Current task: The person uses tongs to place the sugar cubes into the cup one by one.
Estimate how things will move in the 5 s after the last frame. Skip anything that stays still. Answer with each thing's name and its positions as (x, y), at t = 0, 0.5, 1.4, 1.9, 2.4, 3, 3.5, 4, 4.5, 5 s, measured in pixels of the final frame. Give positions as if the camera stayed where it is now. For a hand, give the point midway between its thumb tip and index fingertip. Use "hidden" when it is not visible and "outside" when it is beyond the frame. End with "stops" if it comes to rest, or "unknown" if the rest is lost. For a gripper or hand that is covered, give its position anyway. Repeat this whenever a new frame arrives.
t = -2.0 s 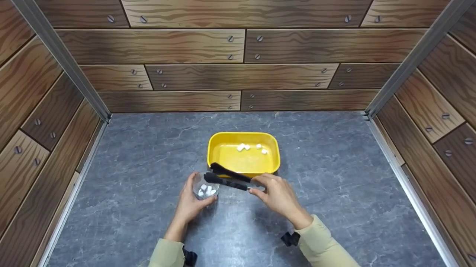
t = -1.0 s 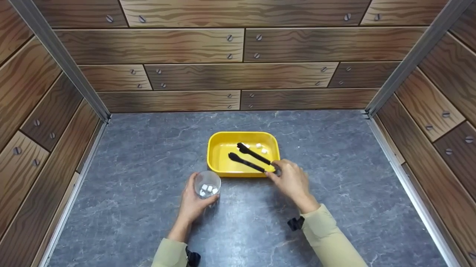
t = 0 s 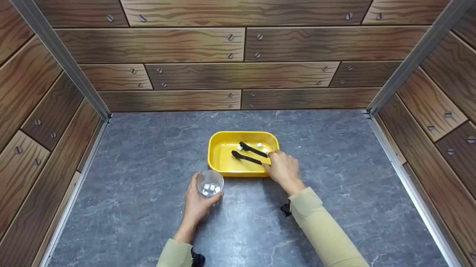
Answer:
black tongs: (256, 156) (253, 155) (251, 154) (252, 153) (252, 154) (251, 159) (248, 162) (242, 173) (238, 179) (249, 166)
white sugar cube: (240, 148) (238, 147) (236, 147) hidden hidden hidden hidden hidden (214, 185) (214, 186)
right hand: (272, 165) (270, 164) (268, 163) (268, 163) (269, 165) (269, 169) (268, 173) (263, 183) (260, 187) (270, 177)

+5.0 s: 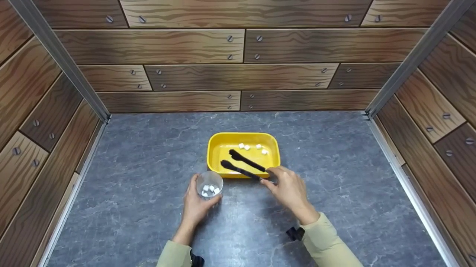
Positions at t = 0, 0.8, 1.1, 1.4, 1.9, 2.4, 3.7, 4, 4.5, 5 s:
black tongs: (248, 167) (258, 156) (260, 156) (260, 155) (260, 154) (260, 154) (257, 158) (253, 161) (246, 172) (240, 182)
right hand: (269, 178) (277, 165) (278, 164) (278, 165) (278, 164) (278, 164) (274, 170) (272, 172) (268, 183) (263, 191)

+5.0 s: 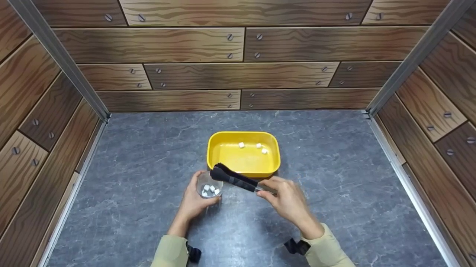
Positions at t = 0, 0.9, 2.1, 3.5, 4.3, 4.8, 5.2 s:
black tongs: (240, 181) (254, 166) (257, 152) stops
right hand: (264, 191) (277, 176) (275, 163) stops

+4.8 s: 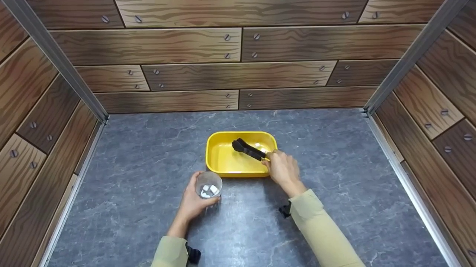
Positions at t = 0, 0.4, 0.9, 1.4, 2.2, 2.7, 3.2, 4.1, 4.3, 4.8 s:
black tongs: (254, 152) (254, 152) (254, 153) (245, 164) (246, 170) (266, 160) (269, 157) (267, 153) stops
right hand: (271, 165) (273, 164) (274, 165) (267, 176) (268, 181) (284, 172) (287, 168) (284, 167) (284, 166) (280, 166)

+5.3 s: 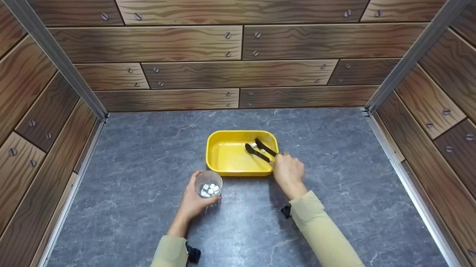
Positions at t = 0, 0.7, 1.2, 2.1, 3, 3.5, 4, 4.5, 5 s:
black tongs: (264, 152) (265, 152) (266, 152) (263, 155) (258, 157) (249, 163) (236, 180) (243, 171) (255, 163)
right hand: (280, 165) (280, 165) (282, 164) (280, 168) (276, 169) (270, 178) (257, 189) (264, 181) (275, 176)

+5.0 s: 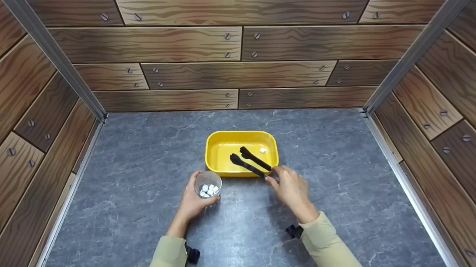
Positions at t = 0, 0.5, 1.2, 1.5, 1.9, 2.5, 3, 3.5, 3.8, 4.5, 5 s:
black tongs: (254, 164) (264, 158) (265, 153) (265, 153) (266, 153) (266, 154) stops
right hand: (274, 177) (281, 170) (282, 166) (282, 165) (283, 165) (281, 167) (281, 172) (281, 172) (286, 171) (281, 171) (281, 171)

